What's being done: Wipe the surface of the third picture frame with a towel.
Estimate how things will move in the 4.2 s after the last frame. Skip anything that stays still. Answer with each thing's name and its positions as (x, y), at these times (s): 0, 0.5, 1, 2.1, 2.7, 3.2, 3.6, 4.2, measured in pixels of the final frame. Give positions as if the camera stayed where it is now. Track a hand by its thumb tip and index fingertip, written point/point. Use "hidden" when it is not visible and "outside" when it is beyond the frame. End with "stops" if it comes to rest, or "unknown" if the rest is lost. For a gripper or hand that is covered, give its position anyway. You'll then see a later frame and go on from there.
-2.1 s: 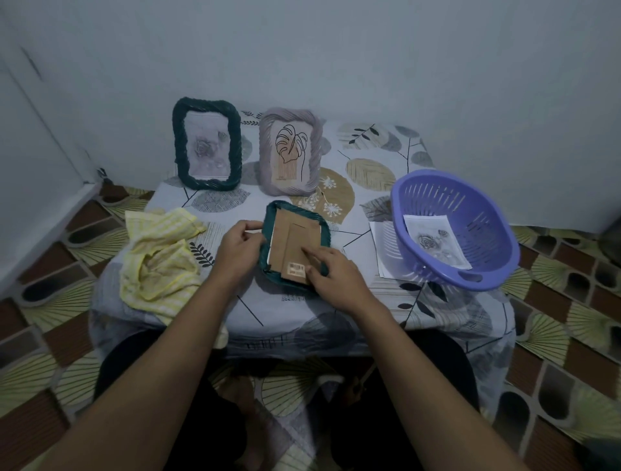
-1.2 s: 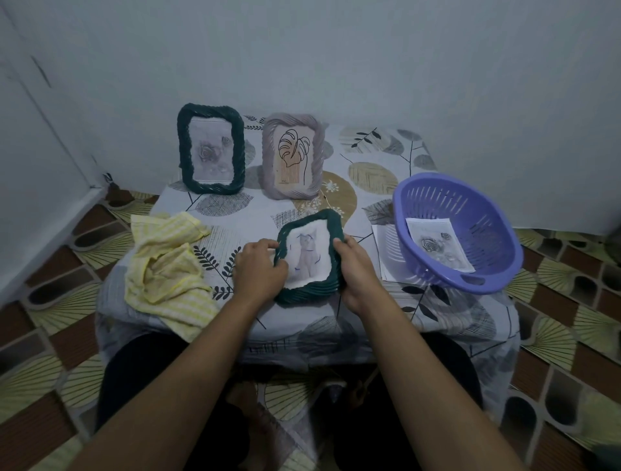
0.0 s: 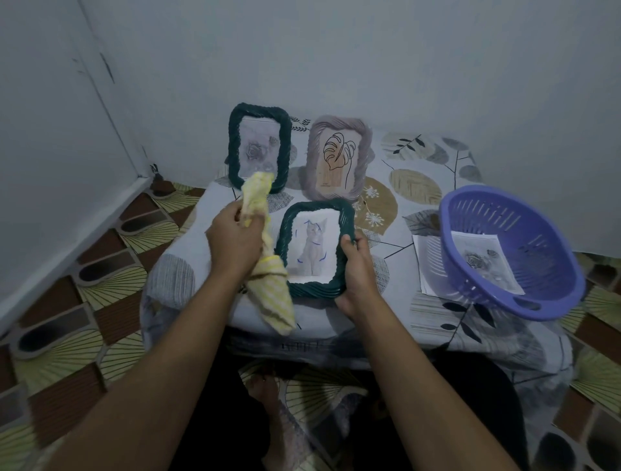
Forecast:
green picture frame with cat picture: (314, 249) (324, 250) (340, 247) (340, 241) (336, 245) (339, 239) (334, 244) (331, 241)
yellow striped towel: (264, 257) (302, 245) (320, 255) (314, 255) (297, 266) (295, 275) (293, 278) (297, 282)
left hand: (258, 209)/(252, 209) (310, 233)/(297, 198) (321, 254)/(326, 218) (315, 253)/(321, 221) (296, 234)/(303, 220) (302, 218)/(317, 218) (328, 224)/(311, 188) (315, 229)/(313, 191)
right hand: (341, 237)/(338, 231) (342, 234)/(333, 229) (362, 231)/(354, 228) (370, 225)/(364, 226) (369, 231)/(363, 230) (372, 230)/(365, 229) (358, 231)/(344, 222) (358, 226)/(338, 221)

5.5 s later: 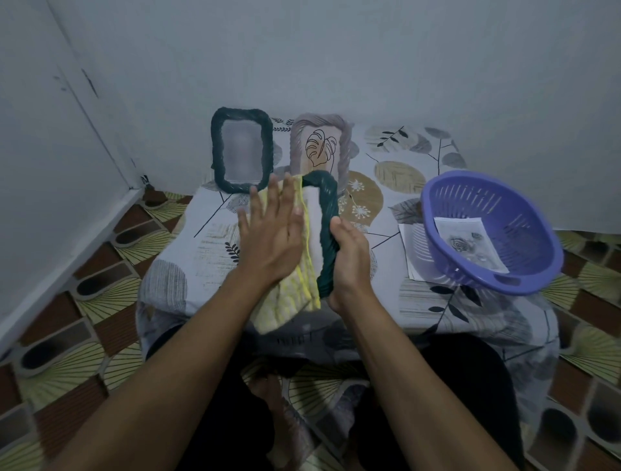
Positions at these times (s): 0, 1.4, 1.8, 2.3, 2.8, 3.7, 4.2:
green picture frame with cat picture: (314, 233) (322, 231) (327, 227) (317, 238) (322, 233) (323, 234) (326, 252)
yellow striped towel: (290, 270) (297, 284) (309, 289) (294, 273) (295, 280) (298, 279) (289, 259)
left hand: (295, 207)/(285, 175) (281, 219)/(283, 241) (314, 240)/(286, 207) (298, 212)/(268, 184) (296, 225)/(273, 199) (291, 210)/(277, 194) (254, 201)/(264, 228)
right hand: (331, 223)/(315, 217) (346, 216)/(337, 210) (350, 211)/(339, 208) (333, 223)/(321, 221) (347, 219)/(332, 217) (352, 219)/(336, 216) (352, 222)/(335, 229)

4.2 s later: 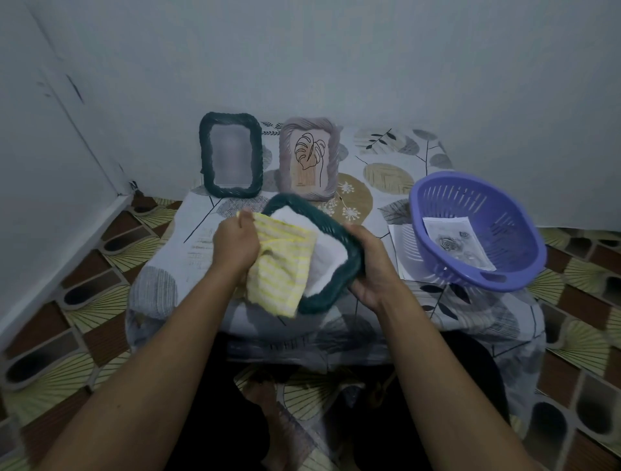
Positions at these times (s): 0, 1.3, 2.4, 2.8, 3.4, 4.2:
green picture frame with cat picture: (316, 254) (324, 220) (307, 238) (312, 195) (357, 211) (333, 263)
yellow striped towel: (279, 262) (302, 255) (271, 216) (279, 240) (280, 236) (287, 246)
left hand: (244, 206)/(254, 232) (302, 239)/(286, 203) (271, 205)/(251, 178) (326, 253)/(315, 213) (339, 241)/(329, 204) (302, 233)/(286, 251)
right hand: (341, 224)/(324, 232) (360, 203)/(342, 225) (357, 209)/(333, 213) (353, 196)/(333, 218) (361, 205)/(337, 213) (371, 201)/(352, 220)

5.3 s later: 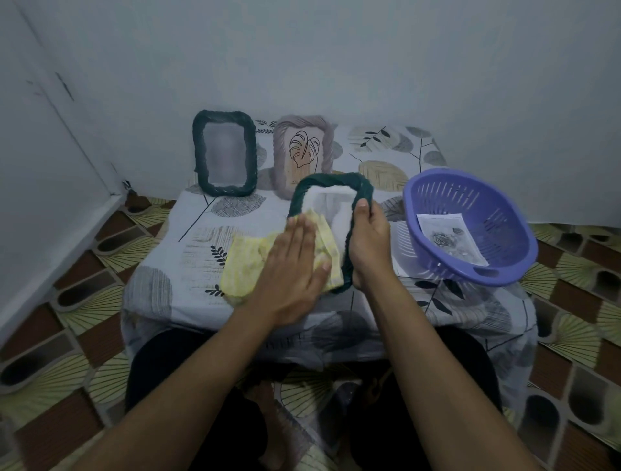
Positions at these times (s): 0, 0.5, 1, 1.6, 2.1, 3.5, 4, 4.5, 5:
green picture frame with cat picture: (330, 221) (312, 249) (322, 236) (313, 280) (308, 239) (317, 242) (321, 208) (284, 199) (323, 240)
yellow striped towel: (270, 258) (296, 217) (289, 241) (281, 237) (270, 223) (270, 227) (273, 248) (270, 241) (265, 256)
left hand: (325, 261)/(306, 218) (302, 215)/(278, 182) (301, 234)/(278, 203) (288, 214)/(275, 243) (261, 210)/(245, 207) (290, 204)/(265, 176) (319, 249)/(322, 212) (330, 233)/(318, 196) (274, 250)/(263, 224)
right hand: (358, 200)/(343, 196) (343, 214)/(327, 210) (356, 207)/(342, 201) (334, 222)/(322, 240) (365, 216)/(343, 215) (367, 216)/(340, 215) (374, 200)/(348, 203) (356, 216)/(331, 216) (372, 218)/(353, 214)

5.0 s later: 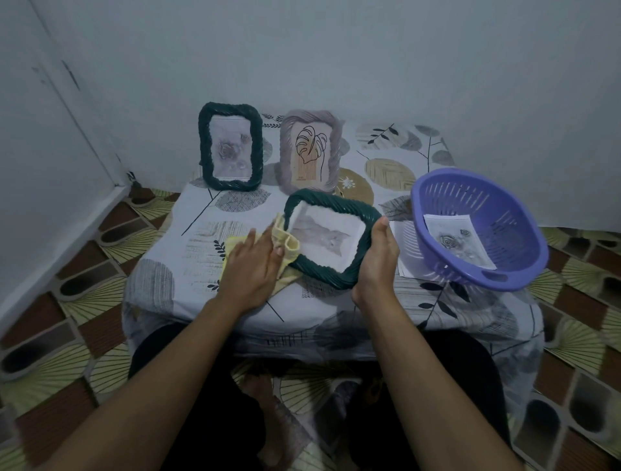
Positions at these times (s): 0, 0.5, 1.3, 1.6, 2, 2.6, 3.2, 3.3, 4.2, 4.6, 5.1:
green picture frame with cat picture: (328, 238) (343, 238) (327, 243) (340, 240) (335, 231) (322, 237) (325, 236) (326, 230) (356, 232) (355, 233) (353, 209)
yellow striped towel: (269, 253) (242, 246) (203, 252) stops
left hand: (278, 246)/(268, 220) (240, 240)/(236, 236) (293, 279)/(301, 227) (302, 249)/(308, 233) (318, 251)/(317, 243) (307, 251)/(281, 217) (322, 244)/(298, 224) (321, 238)/(301, 221) (319, 239)/(326, 234) (322, 234)/(314, 250) (315, 184)/(344, 204)
right hand: (380, 217)/(360, 213) (403, 220)/(391, 223) (378, 230)/(354, 229) (391, 230)/(363, 230) (367, 245)/(361, 248) (344, 247)/(350, 235) (338, 251)/(348, 240) (340, 248)/(350, 236) (345, 233)/(328, 233) (377, 222)/(363, 227) (394, 200)/(391, 197)

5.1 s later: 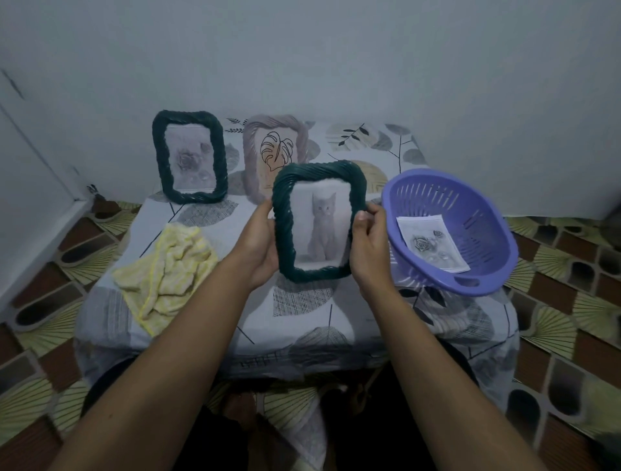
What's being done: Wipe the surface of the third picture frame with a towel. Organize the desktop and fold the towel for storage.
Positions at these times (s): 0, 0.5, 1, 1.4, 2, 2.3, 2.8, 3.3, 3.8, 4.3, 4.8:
green picture frame with cat picture: (319, 221) (336, 177) (355, 158) stops
white paper sheets: (397, 262) (397, 262) (397, 262) (397, 262) (397, 262) (397, 262) (397, 262) (397, 262) (393, 261) (396, 259) (377, 247)
left hand: (278, 196)/(312, 214) (297, 155)/(326, 165) (322, 145)/(346, 153) (315, 144)/(337, 155) (314, 143)/(326, 162) (316, 148)/(327, 166) (339, 208)/(340, 218) (381, 237)/(374, 219) (385, 242)/(385, 221) (383, 245)/(386, 231) (356, 228)/(356, 209)
right hand: (361, 209)/(359, 205) (362, 189)/(369, 171) (380, 170)/(382, 155) (378, 171)/(381, 163) (376, 174)/(378, 168) (369, 176)/(375, 158) (379, 198)/(378, 202) (386, 218)/(384, 216) stops

